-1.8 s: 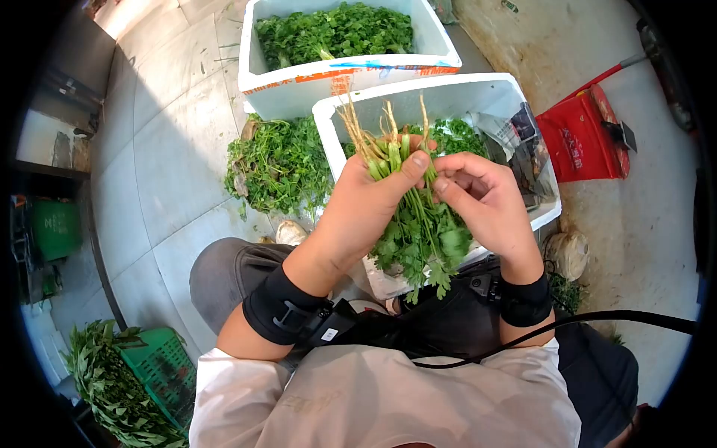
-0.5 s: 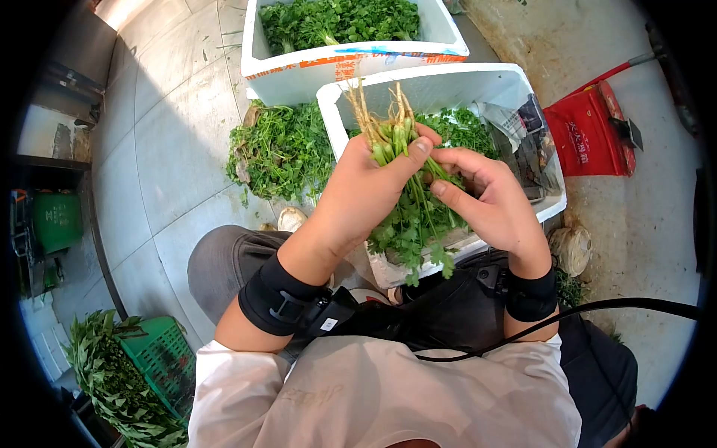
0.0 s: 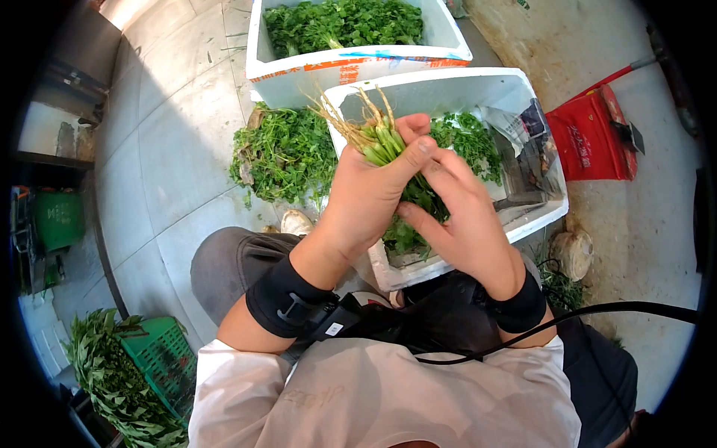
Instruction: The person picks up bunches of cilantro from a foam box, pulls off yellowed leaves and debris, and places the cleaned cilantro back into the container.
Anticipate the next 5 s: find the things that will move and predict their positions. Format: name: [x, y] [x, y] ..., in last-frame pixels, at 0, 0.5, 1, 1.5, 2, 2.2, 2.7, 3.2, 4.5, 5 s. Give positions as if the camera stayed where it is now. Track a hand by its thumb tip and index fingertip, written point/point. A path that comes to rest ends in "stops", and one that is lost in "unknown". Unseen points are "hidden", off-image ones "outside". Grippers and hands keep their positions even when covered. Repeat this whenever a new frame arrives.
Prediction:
bunch of cilantro with roots: [398, 166] [403, 172] [421, 181] [397, 161] [359, 142] [360, 142] [371, 145] [381, 146] [429, 189] [420, 193]
thin cilantro sprig: hidden hidden hidden hidden hidden hidden hidden [410, 184] [463, 165] [455, 166]
left hand: [427, 136]/[425, 120] [425, 143]/[431, 128] [443, 187]/[437, 158] [424, 157]/[408, 130] [385, 130]/[376, 106] [386, 134]/[375, 117] [396, 138]/[386, 123] [406, 143]/[395, 124] [461, 164]/[455, 151] [451, 167]/[448, 161]
right hand: [407, 202]/[404, 154] [418, 189]/[414, 156] [438, 179]/[444, 146] [478, 103]/[459, 96] [408, 176]/[404, 170] [395, 176]/[394, 170] [383, 176]/[383, 174] [407, 159]/[409, 166] [474, 154]/[461, 144] [462, 176]/[457, 153]

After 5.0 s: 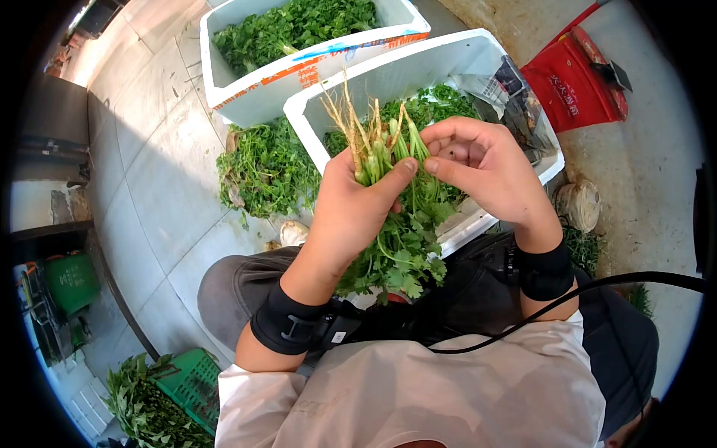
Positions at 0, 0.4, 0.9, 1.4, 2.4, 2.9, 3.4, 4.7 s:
bunch of cilantro with roots: [387, 193] [386, 196] [394, 189] [421, 239] [383, 182] [384, 183] [379, 177] [370, 180]
thin cilantro sprig: [419, 155] [424, 156] [458, 128] [485, 108] hidden hidden hidden hidden
left hand: [413, 158]/[410, 151] [411, 161]/[408, 152] [412, 161]/[415, 155] [462, 254]/[464, 242] [410, 153]/[405, 152] [398, 145]/[398, 146] [397, 140]/[398, 136] [377, 130]/[384, 131]
right hand: [428, 164]/[419, 140] [435, 158]/[422, 135] [463, 110]/[451, 97] [506, 84]/[497, 75] [431, 161]/[424, 152] [427, 157]/[421, 144] [428, 166]/[428, 157] [453, 124]/[441, 121]

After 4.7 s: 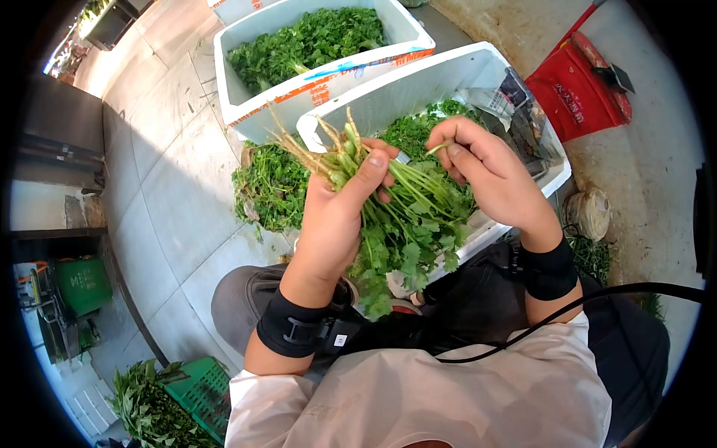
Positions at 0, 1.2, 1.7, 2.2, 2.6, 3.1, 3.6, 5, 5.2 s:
bunch of cilantro with roots: [375, 190] [352, 194] [354, 192] [376, 202] [379, 203] [380, 212] [375, 261] [365, 203] [364, 202]
small yellowed cilantro stem: [439, 148] [469, 188] [490, 158] [494, 139] [482, 158] [339, 94] hidden hidden hidden
left hand: [380, 144]/[387, 145] [371, 159]/[375, 157] [381, 164]/[377, 164] [413, 202]/[401, 198] [411, 183]/[405, 172] [406, 188]/[402, 183] [413, 271]/[404, 254] [382, 170]/[386, 164] [380, 168]/[385, 159]
right hand: [452, 136]/[441, 134] [439, 218]/[433, 210] [451, 181]/[452, 183] [492, 112]/[489, 120] [427, 159]/[422, 153] [350, 80]/[348, 79] [284, 130]/[293, 135] [471, 103]/[445, 112] [474, 99]/[450, 108]

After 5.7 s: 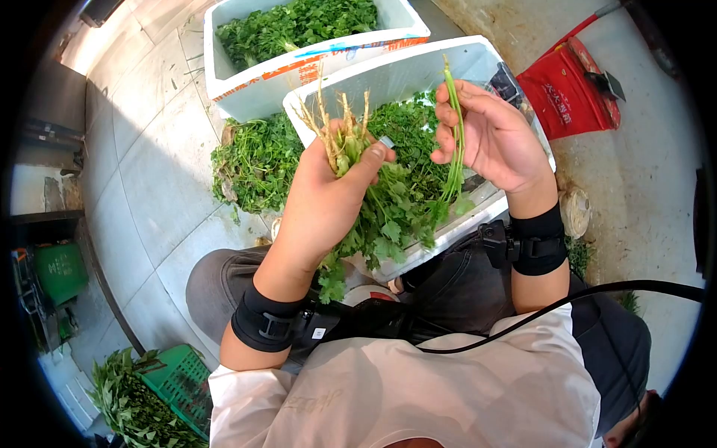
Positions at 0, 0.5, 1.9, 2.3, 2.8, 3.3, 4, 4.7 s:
bunch of cilantro with roots: [361, 179] [363, 180] [356, 183] [360, 183] [358, 181] [363, 180] [369, 191] [355, 185]
long cilantro sprig: [458, 146] [462, 146] [442, 147] [437, 145] [429, 159] [450, 149] [457, 126] [439, 168]
left hand: [382, 144]/[379, 139] [389, 142]/[381, 141] [378, 133]/[379, 135] [381, 135]/[383, 138] [377, 134]/[379, 137] [387, 133]/[389, 124] [399, 152]/[401, 145] [377, 137]/[380, 133]
right hand: [467, 88]/[440, 91] [464, 94]/[440, 95] [410, 156]/[404, 134] [424, 145]/[414, 126] [414, 158]/[397, 136] [424, 151]/[418, 131] [440, 121]/[431, 95] [408, 171]/[401, 158]

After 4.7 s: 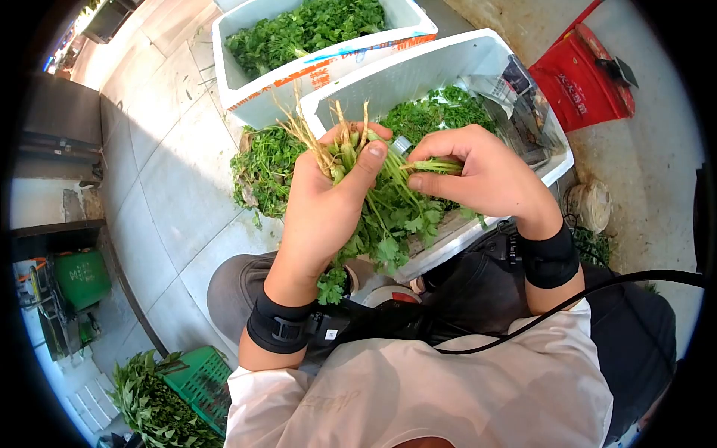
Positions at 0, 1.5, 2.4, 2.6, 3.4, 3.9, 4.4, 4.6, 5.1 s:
bunch of cilantro with roots: [364, 188] [368, 191] [350, 187] [347, 185] [355, 187] [360, 197] [354, 185] [351, 188] [348, 171]
long cilantro sprig: [448, 167] [436, 163] [438, 176] [437, 174] [423, 186] [427, 200] [394, 84] [375, 111] hidden
left hand: [382, 140]/[386, 136] [397, 149]/[403, 140] [372, 141]/[368, 131] [370, 136]/[367, 131] [373, 134]/[373, 134] [394, 151]/[393, 151] [366, 127]/[371, 130] [364, 132]/[370, 128] [368, 130]/[352, 112]
right hand: [417, 172]/[409, 159] [402, 175]/[408, 159] [409, 201]/[407, 187] [412, 193]/[407, 175] [401, 203]/[406, 189] [415, 214]/[411, 200] [359, 91]/[345, 41] [374, 114]/[371, 75] [373, 145]/[366, 128]

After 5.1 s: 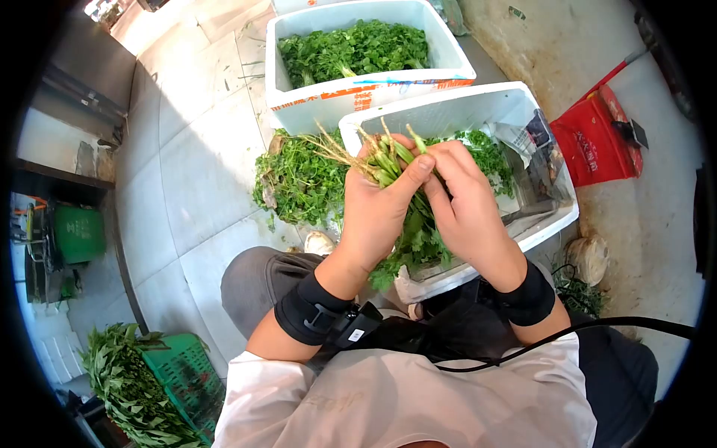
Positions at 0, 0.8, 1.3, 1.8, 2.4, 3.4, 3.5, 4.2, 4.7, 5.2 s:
bunch of cilantro with roots: [401, 188] [404, 189] [405, 193] [409, 189] [372, 173] [383, 169] [387, 171] [388, 173] [384, 170] [383, 168]
left hand: [426, 158]/[413, 139] [414, 152]/[416, 144] [428, 160]/[430, 144] [439, 179]/[427, 153] [401, 147]/[385, 134] [416, 157]/[398, 151] [421, 156]/[403, 149] [417, 157]/[401, 144] [415, 153]/[400, 137] [409, 150]/[395, 133]
right hand: [426, 171]/[423, 156] [405, 195]/[408, 157] [416, 190]/[407, 160] [441, 174]/[432, 152] [450, 195]/[438, 184] [421, 200]/[423, 191] [426, 198]/[429, 191] [426, 183]/[430, 178] [432, 152]/[428, 152] [439, 148]/[435, 154]

